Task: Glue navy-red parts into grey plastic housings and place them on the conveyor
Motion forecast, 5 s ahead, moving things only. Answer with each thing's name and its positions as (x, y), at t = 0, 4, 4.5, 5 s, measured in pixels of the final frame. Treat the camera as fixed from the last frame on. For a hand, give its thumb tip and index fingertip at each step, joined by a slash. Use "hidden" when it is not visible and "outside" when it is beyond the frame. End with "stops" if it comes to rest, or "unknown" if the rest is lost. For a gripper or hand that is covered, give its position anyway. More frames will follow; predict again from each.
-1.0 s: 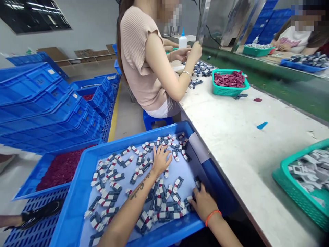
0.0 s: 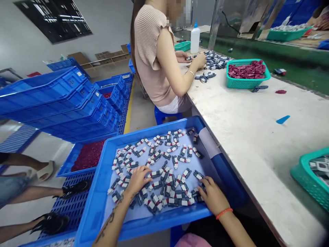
pile of navy, red and grey assemblies: (156, 172) outside stops

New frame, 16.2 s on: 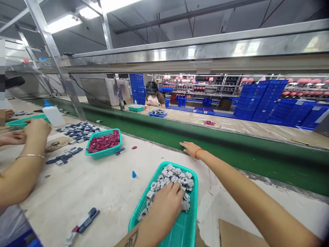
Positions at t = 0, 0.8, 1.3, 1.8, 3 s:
navy-red part with grey collar: hidden (210, 154) outside outside outside
right hand: (183, 151)/(182, 146) (206, 149)/(207, 151) outside outside outside

